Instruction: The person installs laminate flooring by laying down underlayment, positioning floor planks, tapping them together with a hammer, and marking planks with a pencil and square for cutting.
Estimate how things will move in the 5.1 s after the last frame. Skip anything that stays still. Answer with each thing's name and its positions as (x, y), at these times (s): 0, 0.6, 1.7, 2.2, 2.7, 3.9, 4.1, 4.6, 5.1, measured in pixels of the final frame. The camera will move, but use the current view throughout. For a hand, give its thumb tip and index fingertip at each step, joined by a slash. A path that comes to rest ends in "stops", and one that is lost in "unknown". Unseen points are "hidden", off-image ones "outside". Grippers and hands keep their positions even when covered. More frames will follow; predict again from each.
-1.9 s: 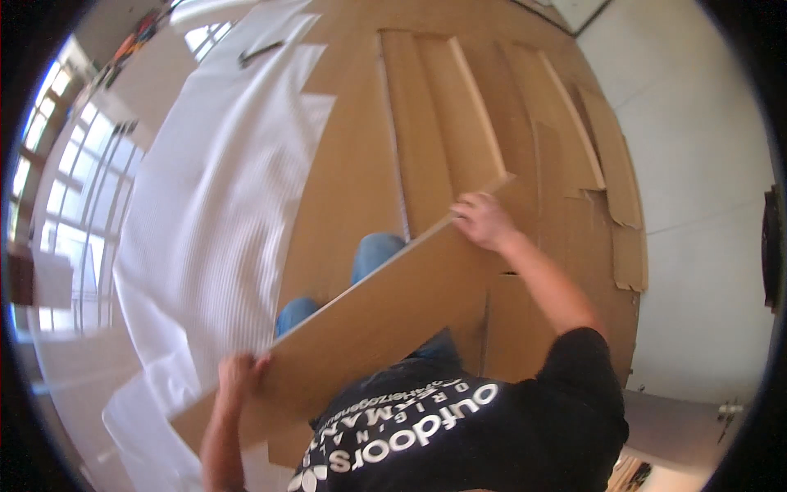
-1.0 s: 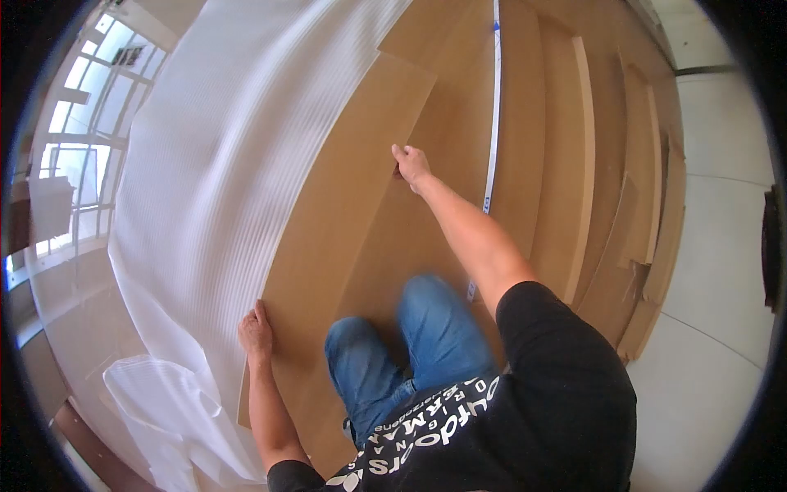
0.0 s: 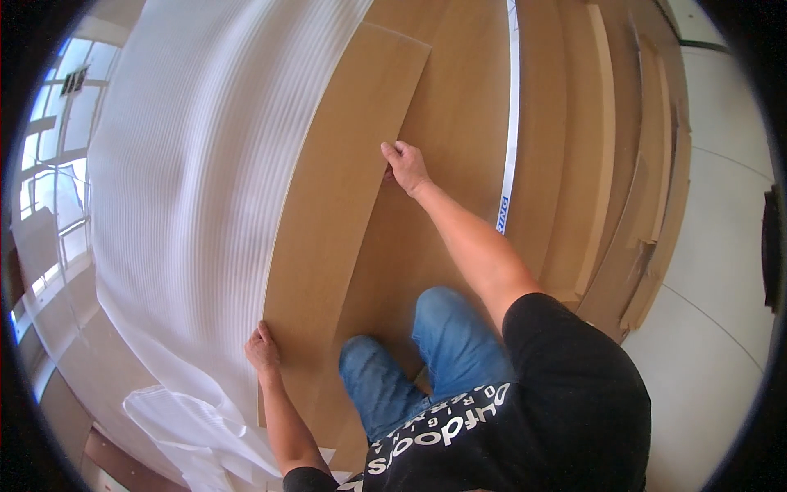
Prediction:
long wood-look floor plank: (323, 228) (328, 217) (334, 255) (303, 291) (302, 273) (316, 192) (318, 190) (312, 192) (307, 195)
claw hammer with yellowish handle: hidden hidden hidden hidden hidden (411, 338) (396, 285) hidden hidden
left hand: (260, 320)/(266, 333) (262, 320)/(270, 336) (256, 307)/(261, 311) (259, 300)/(271, 304) (274, 311)/(259, 313) (303, 235)/(273, 222) (305, 236)/(274, 220) (301, 235)/(275, 222) (300, 232)/(267, 215)
right hand: (382, 145)/(392, 160) (382, 146)/(396, 166) (379, 126)/(395, 136) (413, 325)/(420, 315) (437, 355)/(438, 350) (428, 329)/(432, 326) (448, 273)/(436, 258) outside outside

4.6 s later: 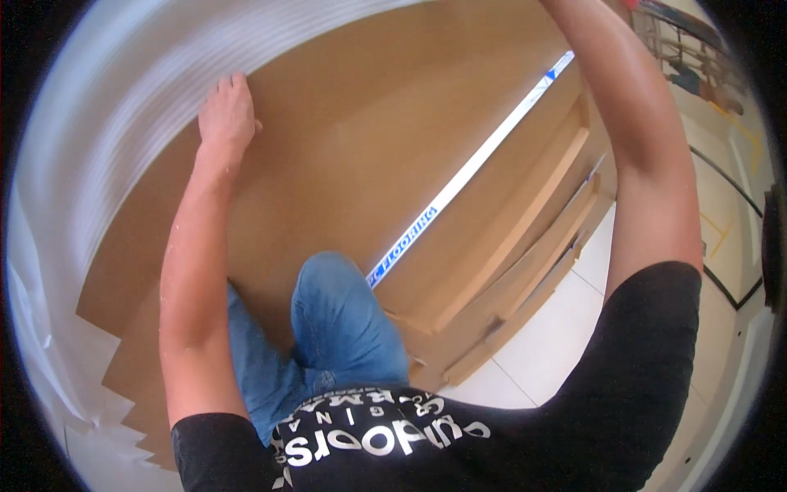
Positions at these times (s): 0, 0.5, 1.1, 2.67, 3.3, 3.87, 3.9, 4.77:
long wood-look floor plank: (301, 89) (290, 84) (292, 83) (238, 129) (254, 125) (252, 141) (258, 142) (291, 118)
left hand: (250, 122)/(240, 87) (252, 118)/(242, 74) (243, 123)/(236, 81) (100, 264)/(89, 266) (108, 267)/(86, 258) (113, 274)/(92, 267) (112, 270)/(91, 262) (297, 97)/(313, 66)
right hand: outside outside outside (253, 128)/(239, 114) (201, 148)/(176, 133) outside outside outside

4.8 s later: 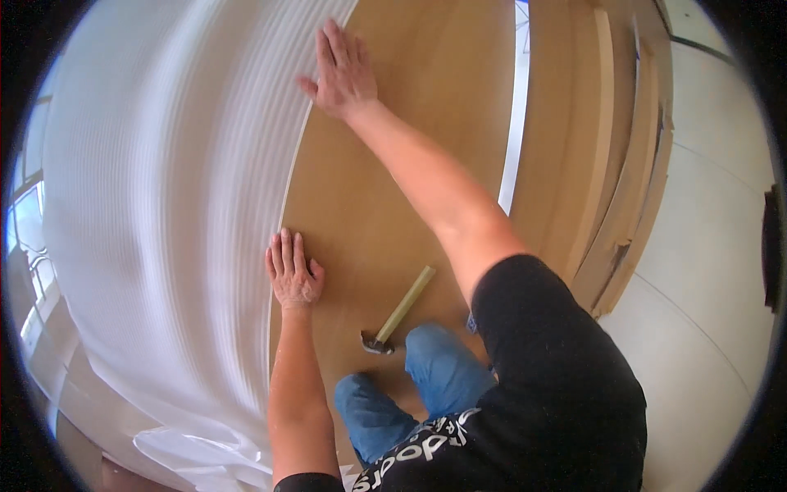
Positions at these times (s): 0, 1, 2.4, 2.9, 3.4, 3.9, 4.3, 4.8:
long wood-look floor plank: (330, 197) (303, 199) (239, 352) (239, 352) (239, 352) (239, 352) (239, 352) hidden
claw hammer with yellowish handle: (398, 314) (398, 314) (378, 314) (356, 338) (323, 420) (332, 425) stops
left hand: (308, 260)/(295, 233) (305, 261)/(286, 233) outside outside (513, 490)/outside (472, 404)/(472, 401) (439, 421)/(439, 419) (434, 426)/(434, 423)
right hand: (294, 76)/(322, 28) outside (392, 283)/(382, 276) (358, 315)/(354, 304) (325, 402)/(317, 396) (329, 411)/(321, 406) (335, 432)/(326, 431) (366, 466)/(361, 467)

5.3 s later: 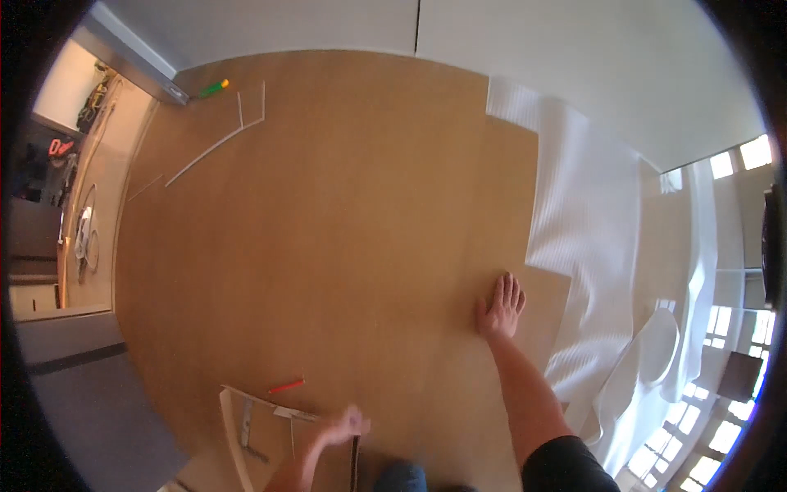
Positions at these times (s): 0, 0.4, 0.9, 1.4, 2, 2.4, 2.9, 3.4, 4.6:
short wood-look plank offcut: (203, 138) (203, 138) (203, 138) (203, 138) (203, 138) (203, 138) (203, 138) (224, 153) (334, 103)
left hand: (364, 418)/(353, 411) (421, 189)/(394, 172) (417, 199)/(395, 178) (456, 185)/(453, 166) (508, 172)/(518, 167) (511, 172)/(523, 166) (321, 124)/(332, 120) (229, 141)/(221, 117) (325, 87)/(329, 77)
right hand: (478, 299)/(499, 278) (471, 308)/(492, 287) (496, 193)/(510, 181) (492, 200)/(498, 184) (495, 194)/(499, 183) (500, 195)/(507, 183) (527, 211)/(528, 198) (463, 216)/(461, 204) (367, 118)/(370, 130)

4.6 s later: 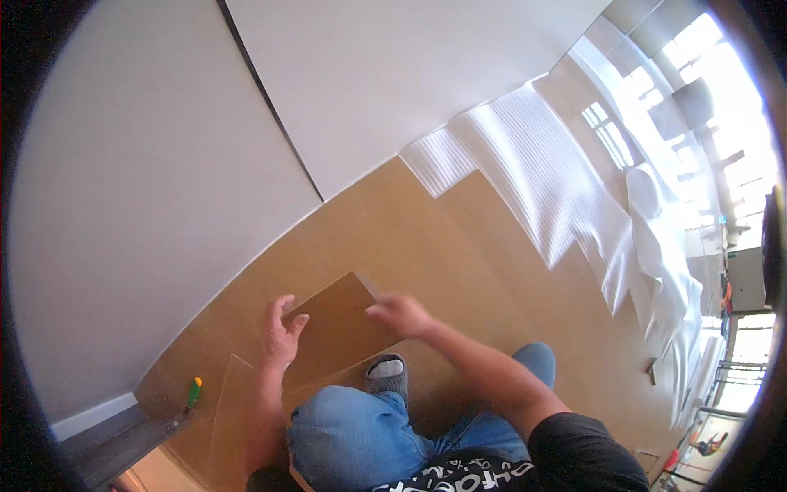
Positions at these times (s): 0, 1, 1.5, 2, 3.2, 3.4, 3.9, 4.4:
short wood-look plank offcut: (330, 327) (477, 196) (468, 203) (460, 195) (453, 198) stops
medium-length wood-look plank offcut: (234, 424) (255, 419) (241, 469) (272, 473) stops
left hand: (298, 317)/(285, 304) (266, 402)/(236, 390) (287, 401)/(264, 393) (328, 336)/(314, 322) (399, 179)/(388, 170) (405, 178)/(393, 169) (401, 174)/(397, 169) (399, 172)/(398, 169)
right hand: (372, 311)/(378, 310) (500, 250)/(502, 262) (470, 304)/(469, 308) (485, 249)/(493, 235) (491, 270)/(497, 249) stops

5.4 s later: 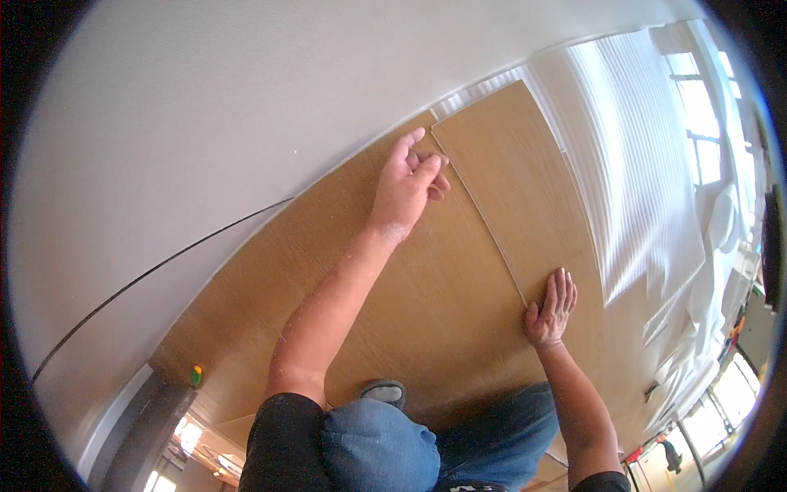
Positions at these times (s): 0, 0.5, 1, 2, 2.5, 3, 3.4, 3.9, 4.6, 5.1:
short wood-look plank offcut: (514, 194) (514, 195) (514, 197) (508, 215) (479, 295) (215, 431) (154, 297) (154, 307) stops
left hand: (436, 158)/(433, 142) (427, 161)/(417, 126) (436, 185)/(433, 153) (455, 328)/(464, 287) (426, 316)/(410, 274) (249, 327)/(245, 315) (189, 308)/(184, 299) (316, 399)/(293, 383) (324, 387)/(307, 371) (319, 395)/(306, 385)

